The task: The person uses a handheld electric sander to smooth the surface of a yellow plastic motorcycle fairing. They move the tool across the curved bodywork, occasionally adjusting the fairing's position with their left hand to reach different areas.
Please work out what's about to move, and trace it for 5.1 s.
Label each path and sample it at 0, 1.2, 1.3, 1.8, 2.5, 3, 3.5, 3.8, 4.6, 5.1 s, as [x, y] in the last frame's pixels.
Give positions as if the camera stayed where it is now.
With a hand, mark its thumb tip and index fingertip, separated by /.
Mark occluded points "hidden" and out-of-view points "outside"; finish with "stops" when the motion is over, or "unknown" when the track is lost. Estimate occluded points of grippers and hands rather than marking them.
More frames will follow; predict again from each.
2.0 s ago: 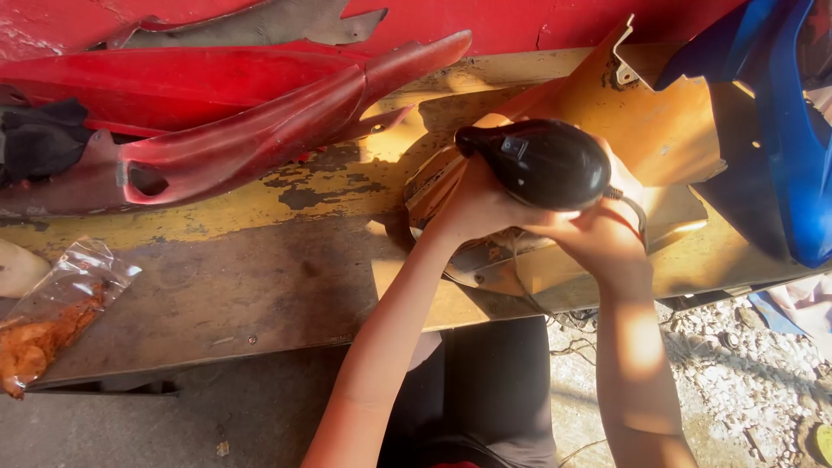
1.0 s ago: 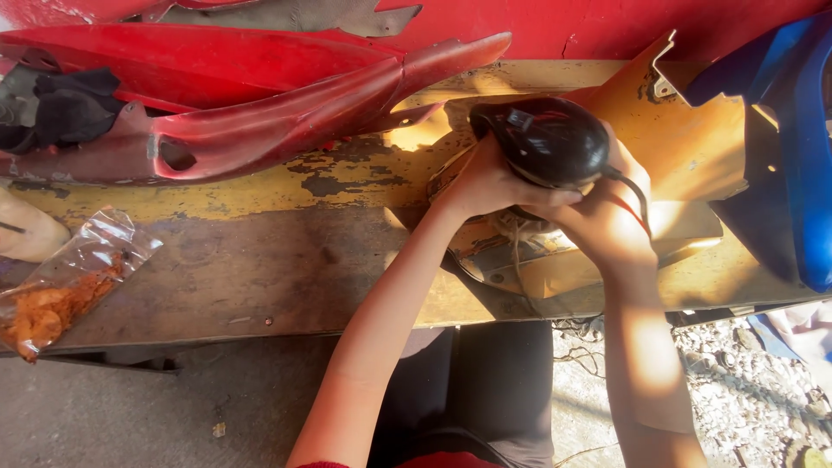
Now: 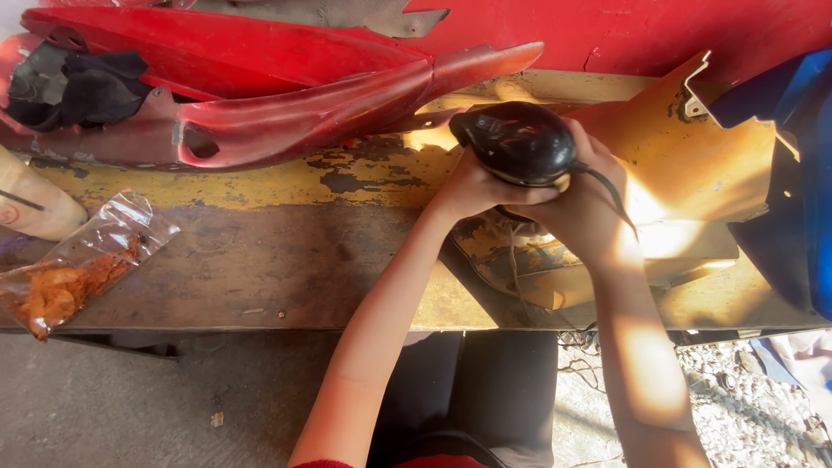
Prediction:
black electric sander with wool pad: [517, 151] [458, 132] [442, 136] [429, 149] [510, 208] [604, 206] [663, 191] [684, 192] [711, 182] [724, 202]
left hand: [545, 195]/[542, 139] [495, 168]/[483, 126] [479, 166]/[466, 126] [468, 180]/[452, 135] [544, 248]/[530, 173] [626, 258]/[644, 167] [666, 241]/[686, 159] [690, 238]/[703, 163] [717, 235]/[721, 158] [746, 251]/[759, 172]
right hand: [503, 195]/[537, 129] [459, 182]/[474, 114] [448, 186]/[461, 123] [438, 198]/[454, 138] [497, 244]/[531, 169] [569, 239]/[586, 193] [634, 225]/[686, 160] [642, 229]/[704, 165] [676, 225]/[700, 184] [676, 242]/[724, 185]

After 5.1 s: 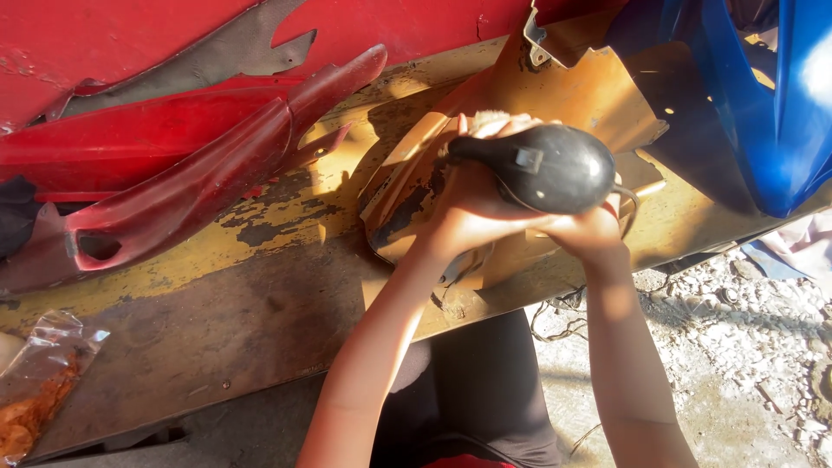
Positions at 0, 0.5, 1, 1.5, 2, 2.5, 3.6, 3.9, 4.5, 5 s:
black electric sander with wool pad: [539, 166] [588, 200] [598, 262] [577, 288] [558, 300] [534, 305] [501, 319] [476, 320] [500, 321] [607, 313]
left hand: [567, 212]/[549, 131] [613, 240]/[608, 158] [632, 318]/[659, 255] [610, 308]/[629, 283] [586, 309]/[595, 293] [561, 319]/[566, 307] [520, 332]/[532, 322] [496, 338]/[505, 320] [522, 338]/[532, 321] [400, 300]/[389, 270]
right hand: [517, 216]/[545, 145] [557, 227]/[584, 185] [615, 244]/[643, 245] [598, 274]/[604, 273] [584, 296]/[584, 282] [562, 303]/[574, 294] [518, 318]/[543, 305] [491, 319]/[519, 310] [501, 326]/[543, 314] [586, 352]/[664, 302]

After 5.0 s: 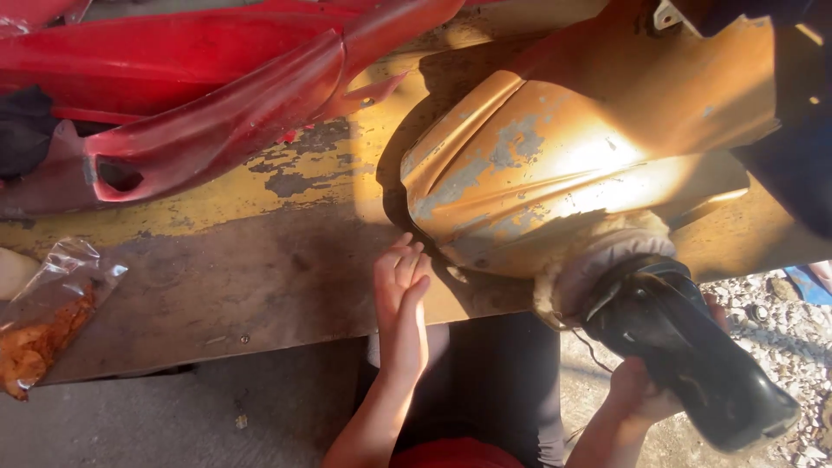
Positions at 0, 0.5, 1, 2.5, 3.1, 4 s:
black electric sander with wool pad: [663, 325] [706, 360] [703, 353] [633, 245] [587, 208] [511, 221]
yellow motorcycle fairing: [588, 146] [564, 156] [532, 175] [550, 152] stops
left hand: [440, 283]/[431, 250] [435, 263]/[415, 238] [388, 249]/[360, 226] [636, 314]/[667, 221] [597, 272]/[603, 174] [520, 275]/[509, 187]
right hand: [636, 363]/[728, 321] [682, 386]/[774, 386] [666, 369]/[766, 371] [590, 254]/[633, 221] [539, 231]/[594, 177] [484, 245]/[530, 182]

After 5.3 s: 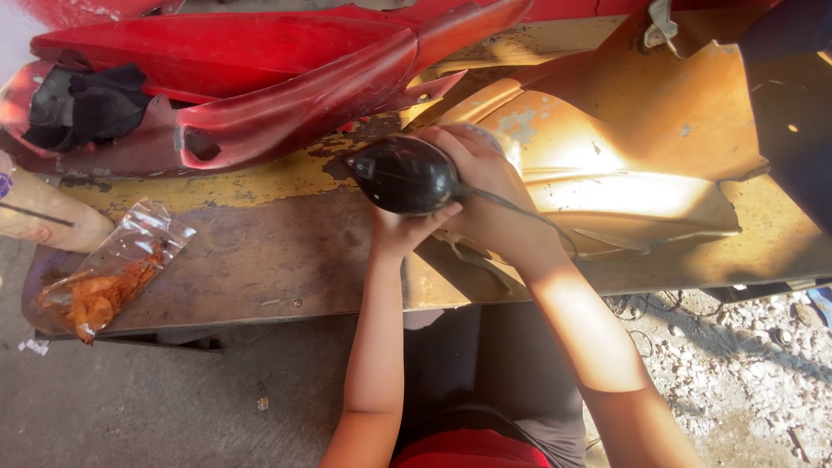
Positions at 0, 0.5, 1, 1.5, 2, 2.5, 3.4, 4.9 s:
black electric sander with wool pad: [413, 173] [466, 193] [587, 193] [639, 247] [639, 284] [665, 287] [725, 269] [765, 286]
left hand: [453, 213]/[420, 157] [509, 228]/[463, 155] [612, 242]/[619, 162] [647, 297]/[679, 241] [652, 331]/[683, 293] [679, 333]/[722, 299] [750, 317]/[804, 253] [792, 333]/[820, 280]
right hand: [420, 202]/[410, 141] [465, 226]/[466, 159] [568, 216]/[594, 170] [640, 246]/[653, 233] [638, 285]/[653, 279] [670, 284]/[679, 282] [702, 242]/[705, 236] [778, 298]/[784, 280]

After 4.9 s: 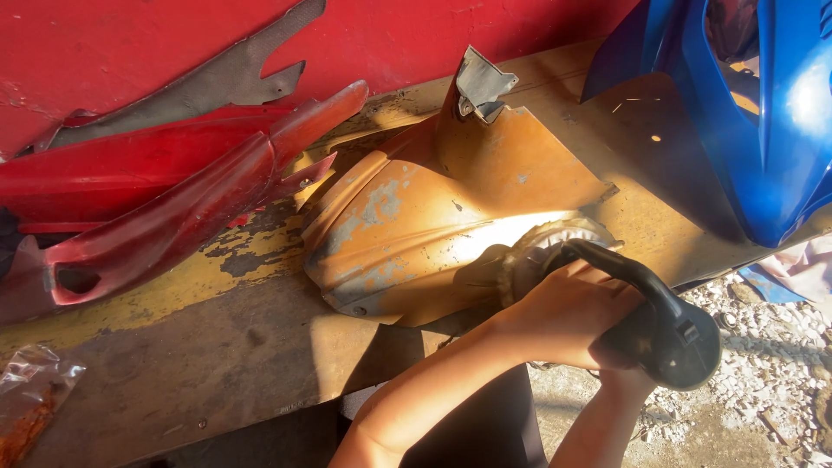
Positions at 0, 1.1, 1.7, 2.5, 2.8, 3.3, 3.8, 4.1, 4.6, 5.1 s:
black electric sander with wool pad: [618, 306] [676, 277] [688, 259] [671, 257] [680, 286] [652, 263] [614, 232] [612, 239] [596, 250] [549, 261]
left hand: [631, 357]/[641, 300] [698, 316]/[716, 268] [717, 294]/[730, 247] [704, 297]/[730, 267] [704, 328]/[725, 288] [677, 298]/[692, 283] [632, 289]/[686, 244] [628, 298]/[686, 251] [603, 307]/[647, 258] [550, 324]/[580, 264]
right hand: [642, 309]/[645, 289] [703, 293]/[713, 275] [711, 295]/[725, 275] [697, 312]/[700, 286] [697, 312]/[699, 285] [681, 254]/[687, 234] [655, 235]/[658, 221] [641, 243]/[660, 222] [625, 224]/[642, 230] [601, 235]/[594, 240]

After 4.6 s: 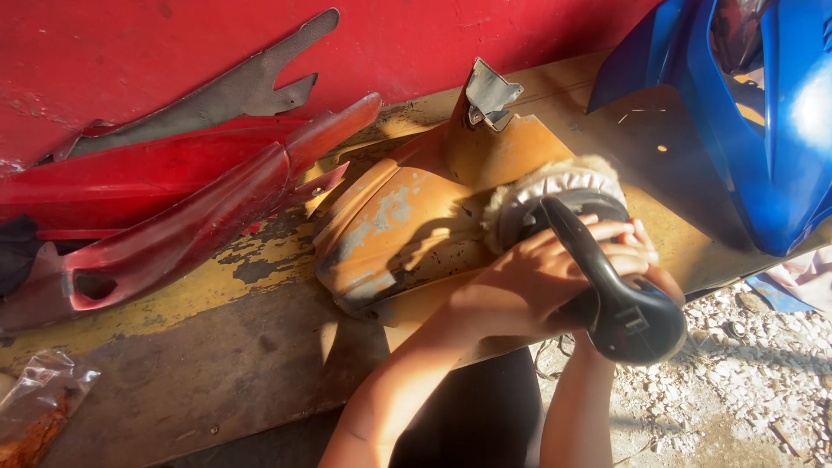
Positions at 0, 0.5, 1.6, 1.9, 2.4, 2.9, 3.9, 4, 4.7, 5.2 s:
black electric sander with wool pad: [591, 260] [545, 270] [550, 326] [509, 326] [455, 340] [462, 331] [565, 300] [567, 303] [653, 324] [640, 332]
yellow motorcycle fairing: [455, 208] [455, 208] [455, 208] [455, 208] [455, 208] [455, 208] [455, 208] [455, 208] [461, 194] [514, 206]
left hand: [599, 316]/[641, 269] [546, 333]/[574, 273] [572, 374]/[595, 344] [526, 384]/[550, 344] [475, 381]/[486, 356] [479, 367]/[488, 345] [580, 345]/[610, 306] [587, 349]/[617, 309] [335, 281]/[328, 262] [467, 344]/[449, 318]
right hand: [621, 234]/[637, 240] [598, 245]/[590, 250] [553, 332]/[572, 321] [517, 348]/[553, 330] [459, 349]/[485, 338] [468, 350]/[487, 335] [588, 296]/[587, 284] [589, 304]/[593, 292] [633, 327]/[701, 324] [621, 336]/[690, 333]

